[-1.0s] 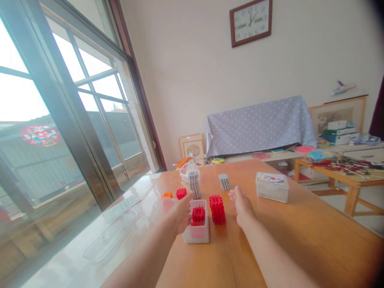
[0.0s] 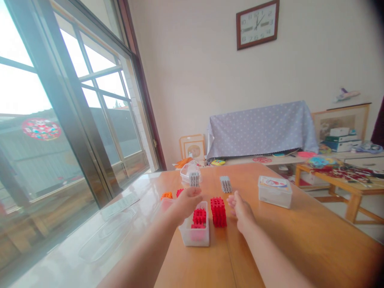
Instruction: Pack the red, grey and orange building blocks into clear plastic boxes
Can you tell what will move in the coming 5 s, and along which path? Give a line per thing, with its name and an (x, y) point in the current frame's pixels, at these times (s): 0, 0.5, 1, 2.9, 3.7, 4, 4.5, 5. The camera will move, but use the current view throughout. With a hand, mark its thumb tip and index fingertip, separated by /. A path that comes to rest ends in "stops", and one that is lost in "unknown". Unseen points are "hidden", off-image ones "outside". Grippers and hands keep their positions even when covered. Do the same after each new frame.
red waffle block: (217, 201) (217, 201) (216, 199) (201, 214) hidden hidden hidden hidden
red waffle block: hidden hidden hidden (216, 202) (216, 202) (205, 199) (197, 214) (197, 218)
left hand: (206, 197)/(203, 193) (219, 207)/(219, 190) (218, 205)/(218, 191) (197, 211)/(200, 211) (215, 210)/(216, 196) (201, 206)/(204, 196) (194, 217)/(198, 210) (194, 216)/(198, 216)

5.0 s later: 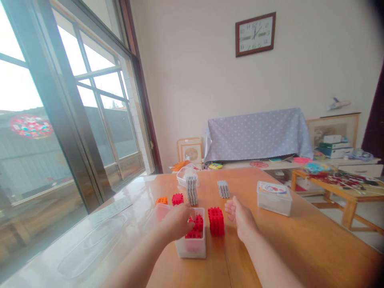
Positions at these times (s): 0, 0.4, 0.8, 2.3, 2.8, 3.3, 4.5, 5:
red waffle block: (215, 211) (215, 211) (214, 211) (196, 224) (198, 220) (198, 220) hidden hidden
red waffle block: hidden hidden hidden (216, 213) (216, 213) (216, 213) (197, 208) (195, 223)
left hand: (190, 224)/(194, 225) (191, 216)/(197, 215) (212, 217)/(213, 203) (187, 235)/(191, 225) unknown

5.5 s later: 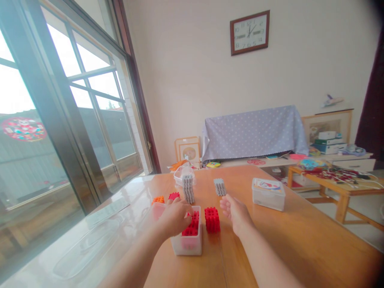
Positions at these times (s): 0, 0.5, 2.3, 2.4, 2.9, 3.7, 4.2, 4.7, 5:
red waffle block: (211, 211) (210, 212) (193, 217) (193, 217) (193, 217) hidden hidden hidden hidden
red waffle block: hidden hidden (212, 213) (212, 213) (212, 213) (211, 212) (192, 215) (191, 225) (191, 227)
left hand: (189, 217)/(193, 218) (210, 218)/(211, 203) unknown

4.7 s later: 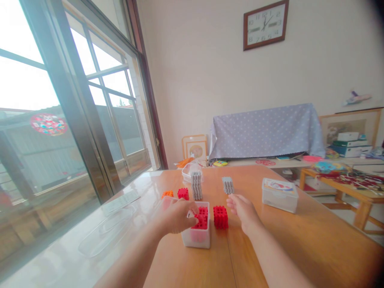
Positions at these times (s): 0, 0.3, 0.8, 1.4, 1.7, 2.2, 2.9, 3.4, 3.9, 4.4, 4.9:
red waffle block: (220, 210) (220, 210) (220, 210) (220, 210) (220, 210) (219, 211) (199, 222) stops
left hand: (194, 220)/(197, 217) (193, 223)/(200, 223) (197, 225)/(202, 221) (194, 222)/(200, 219) (189, 198)/(193, 192) (180, 194)/(181, 191) (179, 207)/(185, 206) (173, 204)/(177, 200) (163, 197)/(160, 190) (168, 199)/(167, 193) (169, 199)/(169, 193)
right hand: (230, 194)/(228, 197) (230, 195)/(229, 197) (230, 195)/(228, 197) (230, 195)/(228, 197) (223, 208)/(220, 198) (223, 217)/(217, 205) (203, 214)/(200, 206) (209, 205)/(206, 202) (223, 203)/(221, 195) (220, 217)/(218, 203) (220, 218)/(216, 207)

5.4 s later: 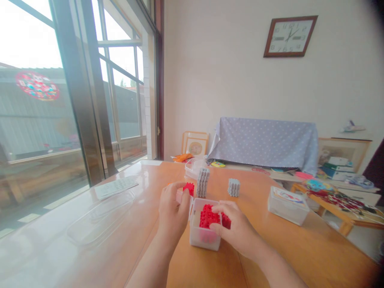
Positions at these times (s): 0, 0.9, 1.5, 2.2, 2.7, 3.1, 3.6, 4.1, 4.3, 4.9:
red waffle block: hidden (229, 215) (231, 213) (210, 215) (212, 219) (212, 219) hidden hidden hidden hidden
short stack of red waffle blocks: (226, 222) (226, 222) (226, 222) (226, 222) (226, 222) (226, 222) (226, 222) (226, 222) (228, 221) (237, 222)
left hand: (186, 191)/(186, 186) (189, 192)/(189, 188) (189, 192)/(190, 189) (188, 193)/(189, 190) (196, 198)/(199, 197) (207, 205)/(209, 206) (218, 236)/(213, 233) (218, 241)/(217, 243) (217, 244)/(216, 246) (206, 243)/(205, 246)
right hand: (214, 226)/(213, 212) (237, 212)/(232, 202) (233, 217)/(230, 207) (215, 209)/(214, 206) (216, 211)/(210, 209) (228, 202)/(220, 198) (234, 201)/(229, 207) (235, 203)/(229, 202) (231, 218)/(226, 200) (241, 234)/(235, 221)

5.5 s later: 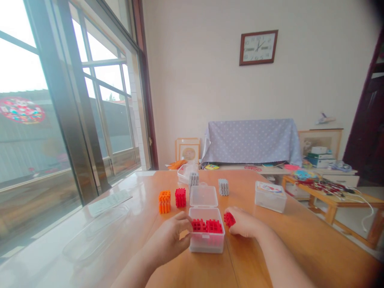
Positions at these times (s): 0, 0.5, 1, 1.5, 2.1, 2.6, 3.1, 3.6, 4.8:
red waffle block: hidden hidden (232, 216) (230, 199) (198, 206) (184, 202) (180, 203) (181, 204) (187, 206)
red waffle block: hidden hidden (232, 219) (232, 202) (203, 210) (200, 204) (195, 216) (195, 217) (192, 218)
left hand: (189, 236)/(195, 239) (191, 197)/(194, 198) (189, 202)/(191, 204) (191, 203)/(193, 204) (199, 209)/(196, 201) (186, 201)/(185, 198) (182, 202)/(182, 199) (182, 203)/(182, 201) (191, 207)/(189, 205)
right hand: (235, 231)/(228, 221) (236, 227)/(230, 206) (237, 231)/(232, 218) (231, 210)/(229, 199) (201, 217)/(201, 199) (206, 202)/(204, 204) (202, 211)/(199, 213) (201, 214)/(196, 215) (193, 202)/(192, 198)

